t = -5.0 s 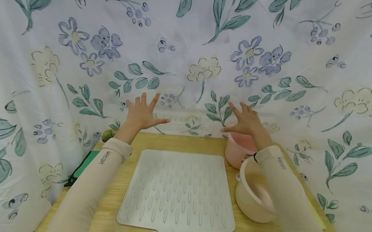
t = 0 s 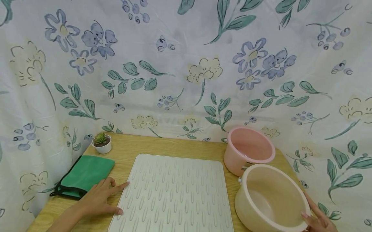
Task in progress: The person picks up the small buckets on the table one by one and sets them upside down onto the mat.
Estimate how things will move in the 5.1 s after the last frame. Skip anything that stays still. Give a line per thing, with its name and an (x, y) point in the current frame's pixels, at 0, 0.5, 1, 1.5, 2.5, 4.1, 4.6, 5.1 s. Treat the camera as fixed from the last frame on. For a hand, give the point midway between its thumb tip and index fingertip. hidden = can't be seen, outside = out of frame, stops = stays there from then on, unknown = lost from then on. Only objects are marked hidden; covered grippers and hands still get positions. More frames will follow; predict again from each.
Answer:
cream plastic bucket: (271, 198) (267, 196) (263, 192) (252, 189) (229, 178) (198, 175) (195, 175) (186, 172)
left hand: (123, 197) (125, 195) (124, 196) (124, 196) (138, 174) unknown

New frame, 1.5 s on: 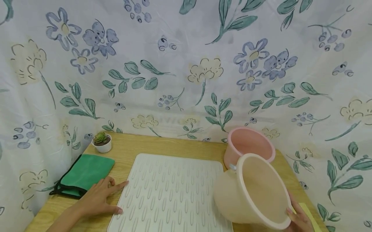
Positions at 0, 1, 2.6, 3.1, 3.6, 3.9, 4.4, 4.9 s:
cream plastic bucket: (252, 192) (228, 180) (197, 176) (194, 176) (185, 173) (178, 170) (168, 171) (154, 173)
left hand: (122, 196) (136, 174) unknown
right hand: (283, 199) (257, 185) (228, 181) (224, 181) (223, 181) (227, 181) (235, 175) (247, 171)

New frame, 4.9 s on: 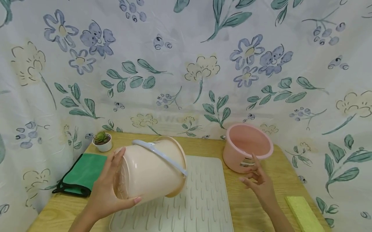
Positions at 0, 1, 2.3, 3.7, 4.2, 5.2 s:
cream plastic bucket: (152, 169) (134, 173) (137, 180) (144, 178) stops
left hand: (128, 174) (119, 178) (127, 180) (149, 167) (152, 164) (155, 161)
right hand: (244, 167) (260, 164) (270, 156) (268, 151) (269, 150) (271, 147)

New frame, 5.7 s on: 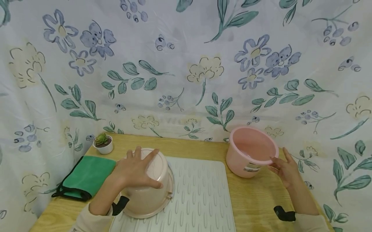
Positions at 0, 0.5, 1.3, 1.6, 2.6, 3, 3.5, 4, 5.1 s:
pink plastic bucket: (252, 152) (253, 152) (259, 152) (260, 151) (258, 156) (256, 160) (252, 164) (244, 173) (219, 185)
left hand: (156, 165) (156, 165) (155, 161) (153, 157) (138, 153) (141, 154) (149, 155) (167, 162) (176, 178)
right hand: (275, 152) (272, 153) (280, 160) (282, 162) (283, 171) (283, 175) (280, 178) (272, 184) (248, 205)

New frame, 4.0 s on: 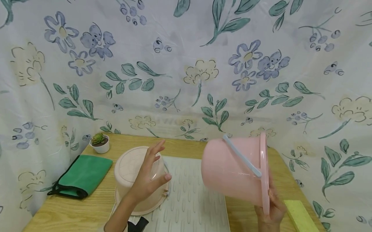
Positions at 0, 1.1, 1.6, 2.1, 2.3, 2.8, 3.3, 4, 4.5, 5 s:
pink plastic bucket: (237, 169) (213, 181) (207, 179) (210, 175) (200, 162) (194, 157) (193, 161) (194, 166) (197, 176) (201, 183)
left hand: (164, 158) (172, 173) (169, 177) (171, 173) (168, 165) (172, 162) (180, 169) (182, 174) (191, 182) (203, 179)
right hand: (263, 179) (241, 201) unknown

